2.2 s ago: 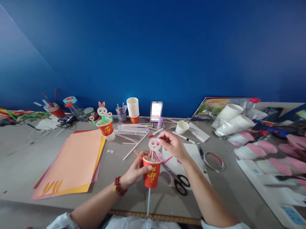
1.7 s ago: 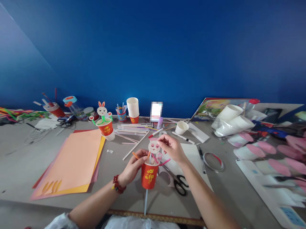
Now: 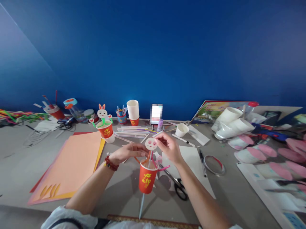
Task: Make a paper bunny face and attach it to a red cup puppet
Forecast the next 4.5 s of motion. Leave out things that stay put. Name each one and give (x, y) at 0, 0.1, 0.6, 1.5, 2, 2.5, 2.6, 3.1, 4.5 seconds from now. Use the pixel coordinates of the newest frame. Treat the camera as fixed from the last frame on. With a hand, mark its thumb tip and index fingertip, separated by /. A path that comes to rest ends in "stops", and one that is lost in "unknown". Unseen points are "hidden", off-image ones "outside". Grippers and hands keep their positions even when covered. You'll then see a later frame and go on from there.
red paper cup puppet with straws: (147, 178) (147, 177) (145, 179) (148, 182) (147, 178) (151, 167) (152, 167) (152, 172) (153, 168)
left hand: (146, 154)/(152, 151) (146, 155)/(152, 152) (148, 158)/(152, 158) (151, 156)/(152, 156) (151, 154)/(152, 152) (148, 147)/(149, 147) (150, 146)/(149, 147) (154, 151)/(154, 150) (155, 147)/(154, 147)
right hand: (156, 139)/(156, 141) (158, 137)/(158, 140) (159, 140)/(160, 143) (158, 141)/(158, 143) (158, 140)/(158, 143) (160, 142)/(159, 142) (160, 144)/(157, 143) (159, 140)/(158, 142) (157, 142)/(157, 144)

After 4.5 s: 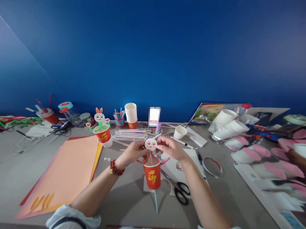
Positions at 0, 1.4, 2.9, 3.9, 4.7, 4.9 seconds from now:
red paper cup puppet with straws: (153, 174) (152, 175) (152, 176) (139, 177) (154, 183) (156, 183)
round white paper bunny face: (151, 144) (150, 145) (149, 145) (133, 146) (152, 149) (154, 150)
black gel pen: (201, 165) (201, 165) (201, 165) (201, 165) (202, 160) (212, 167)
left hand: (154, 151)/(153, 151) (154, 152)/(153, 152) (152, 152)/(152, 152) (135, 152)/(134, 153) (154, 156)/(154, 157) (156, 157)/(156, 157)
right hand: (156, 146)/(156, 148) (155, 147)/(156, 150) (152, 147)/(154, 150) (205, 152)/(205, 153) (200, 148)/(200, 144) (204, 154)/(195, 147)

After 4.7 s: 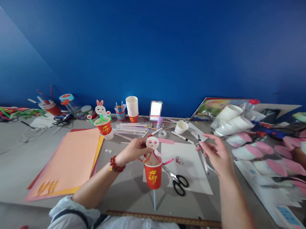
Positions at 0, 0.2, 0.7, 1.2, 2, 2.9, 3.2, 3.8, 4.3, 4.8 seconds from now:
black gel pen: (203, 155) (213, 162) (174, 167) (171, 167) stops
right hand: (201, 143)/(202, 139) (205, 148)/(197, 142) (161, 155)/(158, 154) stops

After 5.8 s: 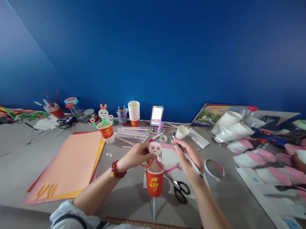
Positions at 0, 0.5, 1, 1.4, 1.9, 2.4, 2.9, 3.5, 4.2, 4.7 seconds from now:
red paper cup puppet with straws: (154, 181) (148, 177) (140, 173) (134, 171) (142, 175) (150, 172) stops
round white paper bunny face: (155, 149) (143, 144) (132, 141) (127, 141) (137, 145) (134, 143) (141, 146) (145, 149) stops
black gel pen: (188, 157) (207, 159) (208, 151) (230, 165) (186, 158) (187, 158) (186, 158) (190, 141) (186, 132) (192, 138)
left hand: (156, 155)/(155, 156) (145, 150)/(144, 151) (135, 147)/(135, 148) (130, 147)/(129, 148) (140, 147)/(139, 153) (135, 147)/(133, 154) (142, 151)/(135, 154) (140, 134)/(142, 132) unknown
right hand: (177, 150)/(174, 142) (195, 158)/(194, 157) (198, 148)/(196, 145) (217, 156)/(215, 154) (177, 154)/(174, 152) (178, 154)/(176, 153) (178, 154)/(177, 154) (183, 137)/(181, 138) (181, 127)/(177, 132) (183, 131)/(178, 137)

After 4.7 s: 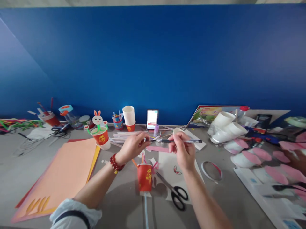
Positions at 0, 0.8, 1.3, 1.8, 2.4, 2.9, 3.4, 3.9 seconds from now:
red paper cup puppet with straws: (145, 177) (145, 177) (145, 177) (145, 178) (137, 182) (134, 181) (135, 182) (150, 182)
round white paper bunny face: (141, 154) (141, 154) (141, 154) (141, 154) (141, 154) (141, 155) (145, 155) (156, 150)
black gel pen: (182, 141) (176, 150) (184, 149) (166, 148) (166, 148) (166, 148) (166, 148) hidden
clear pen cap: (150, 141) (156, 152) (175, 142) hidden hidden hidden hidden hidden
left hand: (149, 141)/(149, 141) (152, 153)/(152, 155) (140, 153)/(140, 145) (141, 173)/(133, 153) (139, 175)/(138, 166) (133, 172)/(134, 164) (133, 174)/(136, 164) (146, 174)/(150, 165)
right hand: (174, 134)/(170, 141) (170, 142)/(167, 152) (177, 146)/(174, 145) (166, 162)/(160, 158) (149, 153)/(148, 151) (143, 159)/(141, 152) (147, 154)/(145, 150) (157, 146)/(157, 141)

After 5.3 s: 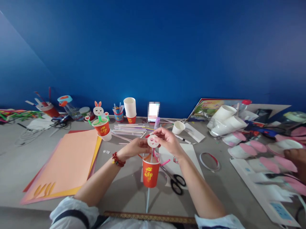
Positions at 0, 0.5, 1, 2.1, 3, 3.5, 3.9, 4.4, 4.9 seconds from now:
right hand: (154, 137)/(153, 135) (154, 138)/(152, 135) (154, 138)/(152, 135) (152, 145)/(153, 144) (152, 146)/(152, 145) (152, 145)/(152, 144) stops

